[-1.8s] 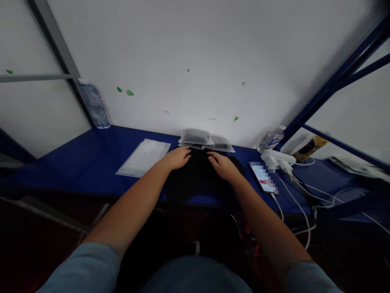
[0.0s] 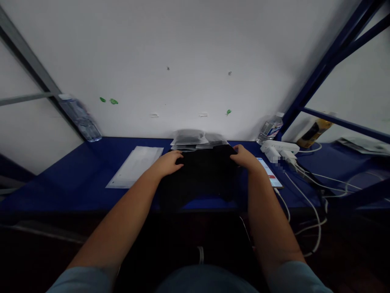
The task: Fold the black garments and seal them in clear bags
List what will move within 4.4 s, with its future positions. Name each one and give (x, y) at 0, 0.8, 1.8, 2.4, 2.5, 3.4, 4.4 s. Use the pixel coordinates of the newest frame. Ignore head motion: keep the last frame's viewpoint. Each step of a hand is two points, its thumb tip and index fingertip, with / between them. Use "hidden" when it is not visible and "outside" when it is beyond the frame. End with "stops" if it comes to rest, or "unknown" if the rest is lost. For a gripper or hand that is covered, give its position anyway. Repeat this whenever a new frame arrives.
black garment: (205, 160) (189, 159) (191, 162) stops
left hand: (182, 165)/(184, 159) (184, 167)/(190, 161) (191, 164)/(192, 153) (191, 168)/(190, 156) (191, 168)/(190, 156) (161, 160)/(157, 162) unknown
right hand: (231, 159)/(231, 151) (193, 156)/(188, 149) (192, 168)/(190, 154) (195, 166)/(197, 153) (194, 166)/(196, 153) (190, 183)/(189, 159) (194, 171)/(189, 161)

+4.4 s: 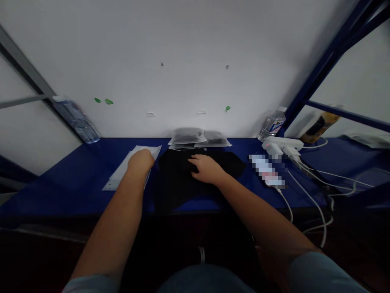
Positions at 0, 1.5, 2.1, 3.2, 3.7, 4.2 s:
right hand: (192, 171)/(187, 161) (200, 163)/(197, 160) (193, 168)/(191, 158) (189, 171)/(187, 169) (193, 163)/(189, 164) unknown

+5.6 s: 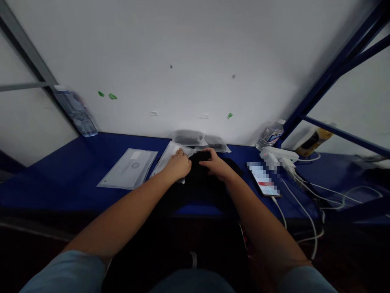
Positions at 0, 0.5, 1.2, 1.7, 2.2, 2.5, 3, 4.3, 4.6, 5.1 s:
clear plastic zip bag: (172, 160) (175, 159) (174, 159) (175, 160) (179, 161) (179, 162) (182, 164) (183, 162) (184, 160) (186, 157)
left hand: (188, 160)/(186, 154) (191, 158)/(191, 153) (191, 157)/(189, 156) (192, 158)/(191, 155) (194, 160)/(194, 154) (194, 159)/(194, 153) (202, 164)/(201, 154) (192, 184)/(200, 179) (191, 176)/(199, 173) (187, 170)/(195, 167)
right hand: (199, 163)/(202, 151) (198, 164)/(201, 150) (195, 167)/(192, 164) (191, 169)/(187, 164) (196, 164)/(194, 160) (197, 165)/(192, 160) (199, 164)/(194, 158) (198, 166)/(198, 164) (199, 163)/(195, 159) (191, 168)/(190, 161)

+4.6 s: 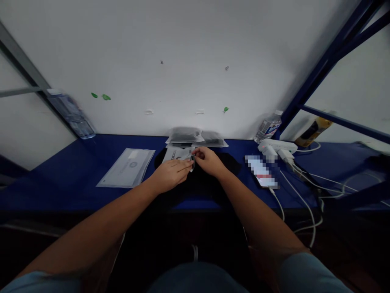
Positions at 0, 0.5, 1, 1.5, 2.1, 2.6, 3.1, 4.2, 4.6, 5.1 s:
left hand: (188, 172)/(195, 169) (183, 166)/(190, 163) (183, 165)/(186, 167) (184, 164)/(185, 166) (184, 164)/(186, 166) (182, 164)/(184, 168) (182, 165)/(183, 169) (181, 166)/(186, 168) (181, 165)/(185, 167) (184, 165)/(186, 166)
right hand: (195, 159)/(192, 155) (187, 164)/(185, 157) (185, 164)/(185, 165) (186, 163)/(186, 164) (187, 163)/(186, 164) (185, 165)/(185, 167) (189, 163)/(185, 168) (186, 166)/(188, 167) stops

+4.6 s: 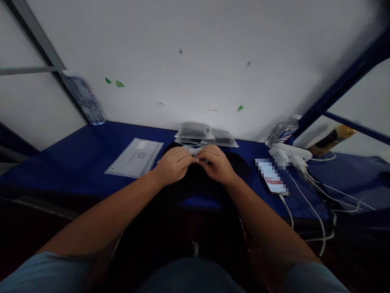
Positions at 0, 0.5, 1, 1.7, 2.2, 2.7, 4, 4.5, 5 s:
clear plastic zip bag: (192, 152) (194, 151) (195, 151) (195, 147) (194, 150) (194, 152) (196, 147) (201, 147) (196, 149)
left hand: (192, 161)/(196, 163) (195, 161)/(196, 161) (192, 158)/(192, 161) (188, 156)/(191, 150) (192, 157)/(194, 157) (192, 158)/(191, 160) (181, 148)/(178, 152) (195, 156)/(199, 152) (200, 155)/(197, 159)
right hand: (197, 161)/(195, 162) (195, 162)/(196, 163) (199, 158)/(201, 162) (204, 150)/(201, 148) (197, 158)/(195, 158) (195, 158)/(195, 161) (211, 150)/(211, 155) (209, 151)/(208, 156) (205, 154)/(203, 156)

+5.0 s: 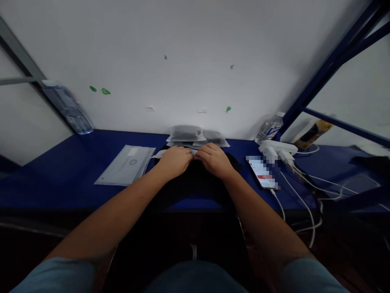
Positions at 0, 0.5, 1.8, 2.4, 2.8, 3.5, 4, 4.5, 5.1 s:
clear plastic zip bag: (188, 152) (189, 153) (204, 129) stops
black garment: (194, 176) (194, 176) (194, 176) (194, 176) (194, 176) (194, 176) (195, 171) stops
left hand: (192, 158)/(190, 162) (191, 159)/(191, 156) (210, 134)/(212, 130) (191, 154)/(191, 145) (180, 170)/(180, 159) (182, 172)/(183, 160) (182, 202)/(193, 191) (179, 189)/(184, 191) (164, 197)/(173, 195)
right hand: (196, 156)/(195, 159) (203, 156)/(203, 157) (198, 165)/(199, 154) (198, 165)/(199, 154) (195, 167)/(199, 155) (198, 169)/(201, 156) (199, 192)/(195, 178) (220, 190)/(207, 180) (227, 183)/(218, 180)

